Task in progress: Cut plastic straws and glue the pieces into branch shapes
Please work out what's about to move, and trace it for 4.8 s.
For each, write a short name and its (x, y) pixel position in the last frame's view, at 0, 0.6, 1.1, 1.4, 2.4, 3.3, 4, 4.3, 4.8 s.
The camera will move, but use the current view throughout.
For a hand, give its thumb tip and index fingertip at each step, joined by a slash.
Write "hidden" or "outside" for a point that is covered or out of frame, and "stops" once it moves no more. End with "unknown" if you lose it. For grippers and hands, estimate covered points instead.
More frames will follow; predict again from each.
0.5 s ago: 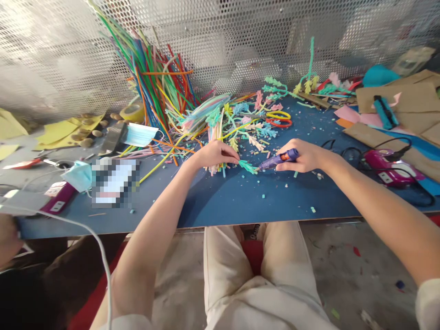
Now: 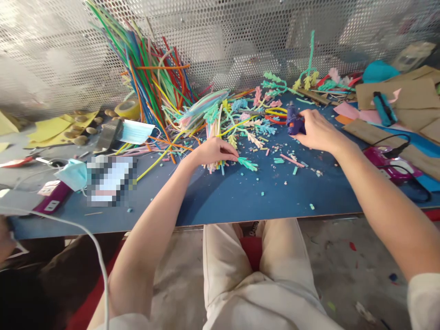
mint green straw branch: (247, 164) (249, 156) (249, 153) (250, 152) (252, 146) stops
left hand: (239, 160)/(238, 159) (239, 154)/(238, 154) (239, 151)/(238, 151) (238, 150)/(237, 151) stops
right hand: (291, 135)/(297, 121) (276, 162)/(280, 160) (276, 157)/(273, 159) (277, 151)/(269, 151) (266, 149)/(266, 150) (267, 150)/(267, 153) (292, 135)/(300, 123) (297, 124)/(301, 113) (290, 139)/(292, 143)

